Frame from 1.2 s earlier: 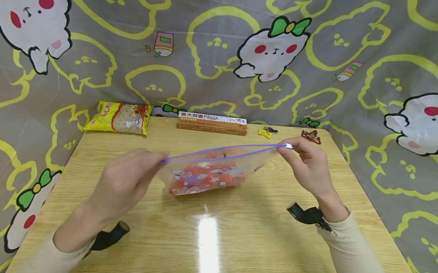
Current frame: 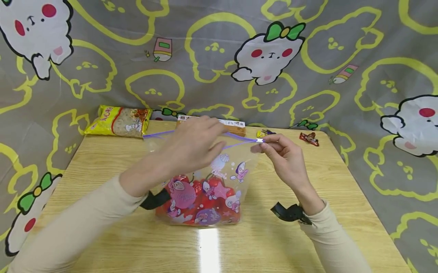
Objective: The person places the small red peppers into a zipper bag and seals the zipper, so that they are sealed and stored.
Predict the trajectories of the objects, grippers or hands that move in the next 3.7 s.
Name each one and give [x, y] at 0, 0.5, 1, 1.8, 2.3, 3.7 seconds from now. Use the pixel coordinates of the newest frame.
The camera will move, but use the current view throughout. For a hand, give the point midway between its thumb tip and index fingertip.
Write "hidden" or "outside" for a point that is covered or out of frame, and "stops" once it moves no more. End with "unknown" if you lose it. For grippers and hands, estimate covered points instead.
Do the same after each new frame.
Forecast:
cartoon-printed zipper bag of red peppers: [203, 180] [202, 177] [202, 178] [201, 183] [208, 179] [213, 184]
left hand: [232, 137] [265, 148] [260, 148] [240, 142] [184, 137] [192, 152]
right hand: [267, 144] [269, 147] [266, 147] [266, 144] [277, 140] [237, 164]

